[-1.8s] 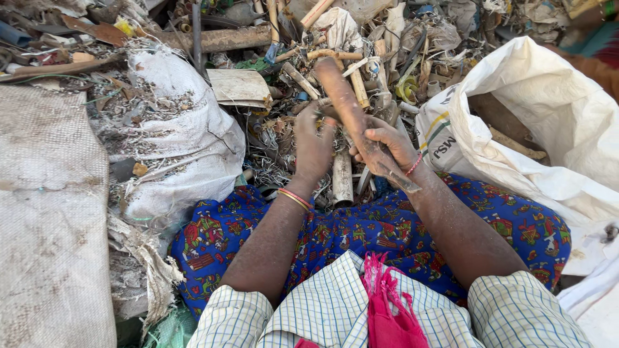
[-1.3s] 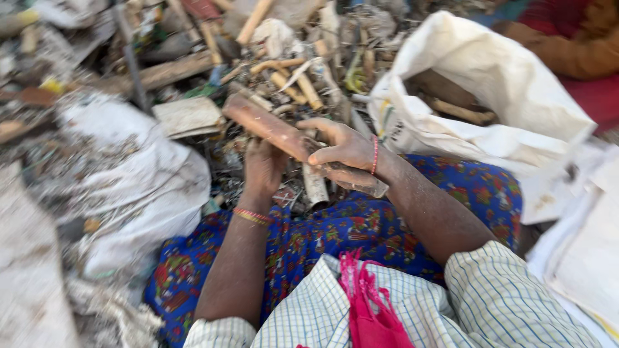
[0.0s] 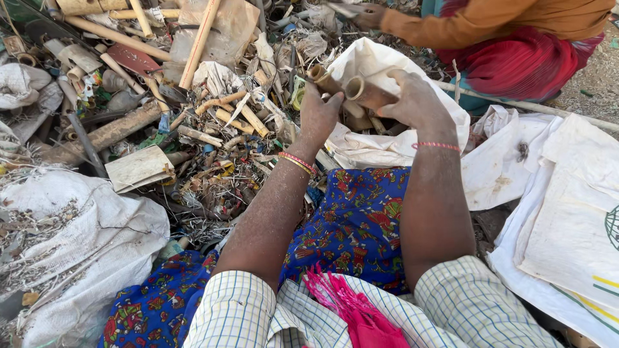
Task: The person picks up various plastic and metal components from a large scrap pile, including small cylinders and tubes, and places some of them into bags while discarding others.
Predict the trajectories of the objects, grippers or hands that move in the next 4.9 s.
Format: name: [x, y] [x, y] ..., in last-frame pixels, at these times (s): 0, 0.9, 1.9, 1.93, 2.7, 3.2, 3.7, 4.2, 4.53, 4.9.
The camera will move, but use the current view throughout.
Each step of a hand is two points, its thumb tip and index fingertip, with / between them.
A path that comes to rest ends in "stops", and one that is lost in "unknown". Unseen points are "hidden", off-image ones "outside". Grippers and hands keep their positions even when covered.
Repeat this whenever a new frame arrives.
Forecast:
short dark brown tube: [335, 90] [363, 78] [411, 31] [411, 31] hidden hidden hidden hidden hidden hidden
thin curved wire scrap: hidden [338, 69] [331, 47] [328, 47] hidden hidden hidden hidden hidden hidden
stained beige pipe with ring marks: hidden hidden hidden hidden hidden hidden hidden [271, 142] [279, 196] [232, 188]
left hand: [340, 96]/[324, 80] [371, 91]/[362, 74] [327, 75]/[344, 83] [323, 76]/[339, 84] [271, 83]/[244, 76] [244, 195]/[239, 185] [219, 182]/[209, 176] [215, 181]/[204, 175] [211, 182]/[202, 176] [255, 192]/[232, 176]
right hand: [380, 114]/[388, 73] [368, 106]/[372, 87] [414, 56]/[413, 47] [415, 54]/[411, 49] [399, 72]/[402, 62] [280, 162]/[279, 152] [298, 160]/[293, 148] [281, 124]/[280, 117] [288, 175]/[291, 170] [254, 163]/[258, 159]

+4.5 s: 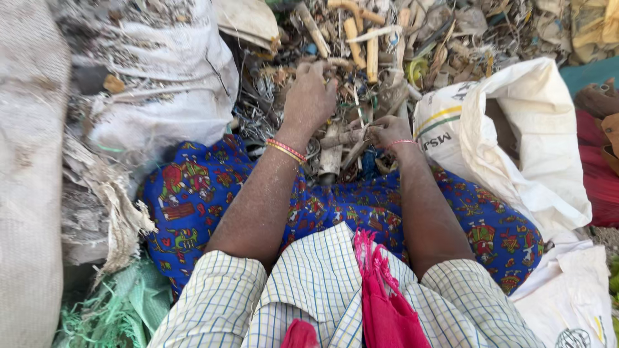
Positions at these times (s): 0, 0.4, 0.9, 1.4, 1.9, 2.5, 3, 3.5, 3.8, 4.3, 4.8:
stained beige pipe with ring marks: [346, 137] [340, 101] [377, 115] [420, 114] [388, 127] [393, 139] [387, 146] [350, 128] [345, 110] stops
left hand: [335, 81]/[325, 67] [364, 123]/[353, 90] [366, 106]/[361, 103] [332, 80]/[328, 75] [409, 141]/[415, 109] [403, 120]/[404, 104] [383, 116]/[377, 113] [345, 104]/[340, 108] [355, 118]/[354, 121] [347, 115]/[347, 117] [351, 118]/[350, 116]
right hand: [372, 127]/[374, 124] [381, 96]/[380, 94] [398, 112]/[401, 103] [460, 115]/[463, 109] [437, 101]/[422, 114] [413, 109]/[395, 103] [387, 140]/[385, 121] [350, 127]/[348, 112] [351, 116]/[334, 108] [371, 111]/[334, 110] [349, 123]/[346, 101]

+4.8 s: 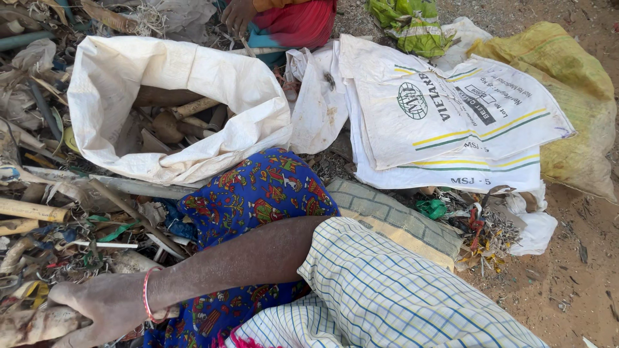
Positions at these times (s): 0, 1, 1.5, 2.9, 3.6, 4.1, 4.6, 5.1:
stained beige pipe with ring marks: [58, 321] outside outside [53, 295] [71, 288] [80, 302] [78, 301] [99, 272]
left hand: [64, 323]/[79, 293] outside outside [55, 304]/[26, 288] outside [26, 311]/[24, 291] [17, 321]/[23, 301] [105, 299]/[67, 284]
right hand: [60, 343]/[47, 307] outside outside/[103, 330] [96, 305]/[74, 285] [90, 298]/[79, 286] [90, 294]/[83, 305] [89, 296]/[87, 307] [122, 256]/[88, 259]

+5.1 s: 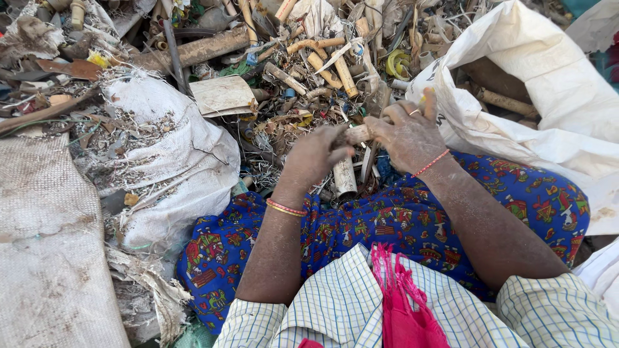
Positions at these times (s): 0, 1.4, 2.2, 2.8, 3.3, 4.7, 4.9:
stained beige pipe with ring marks: [363, 133] [384, 108] [401, 112] [409, 119] [423, 121] [416, 115] [408, 118]
left hand: [351, 150]/[341, 125] [380, 154]/[365, 154] [368, 139]/[359, 147] [380, 145]/[376, 135] [377, 148]/[381, 145] [382, 145]/[382, 151] [384, 148]/[365, 134]
right hand: [381, 136]/[368, 121] [385, 114]/[371, 100] [418, 103]/[384, 103] [414, 104]/[401, 109] [408, 114]/[409, 121] [391, 119]/[392, 122] [403, 106]/[404, 100]

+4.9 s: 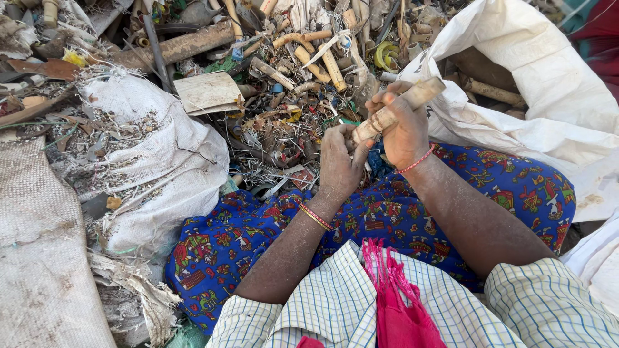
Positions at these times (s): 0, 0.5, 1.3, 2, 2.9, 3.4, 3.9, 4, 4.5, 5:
stained beige pipe with ring marks: [397, 111] [418, 110] [415, 112] [385, 104] [383, 125] [367, 145] [375, 126] [381, 121] [356, 139] [355, 139]
left hand: [373, 142]/[354, 128] [379, 147]/[373, 124] [371, 145]/[381, 135] [340, 123]/[361, 123] [362, 137]/[373, 140] [358, 135]/[360, 138] [345, 126]/[335, 108] [362, 136]/[355, 118] [353, 145]/[350, 112] [359, 157]/[353, 124]
right hand: [391, 99]/[392, 93] [428, 85]/[419, 100] [418, 93]/[412, 108] [401, 86]/[391, 73] [376, 105]/[378, 106] [348, 136]/[356, 128] [403, 84]/[393, 87] [406, 81]/[396, 88] [340, 153]/[336, 127] [345, 136]/[339, 119]

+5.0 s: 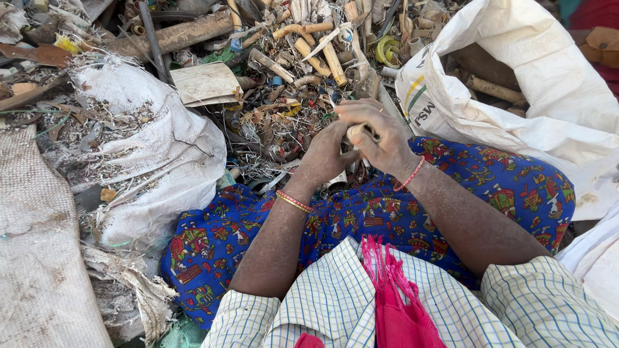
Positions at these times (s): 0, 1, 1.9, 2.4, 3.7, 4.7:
long thin tan tube: [374, 91] [374, 91] [301, 59] [246, 108] [245, 112] [302, 106]
short grey-brown pipe fitting: hidden hidden hidden hidden [327, 74] [345, 105]
left hand: [360, 154]/[355, 120] [330, 144]/[315, 125] [319, 139]/[296, 115] [297, 108]/[294, 100] [283, 94]/[283, 89] [315, 101]/[320, 99]
right hand: [349, 132]/[342, 114] [387, 64]/[386, 52] [339, 37]/[337, 38] [292, 100]/[290, 95] [343, 81]/[339, 65] [365, 122]/[359, 119]

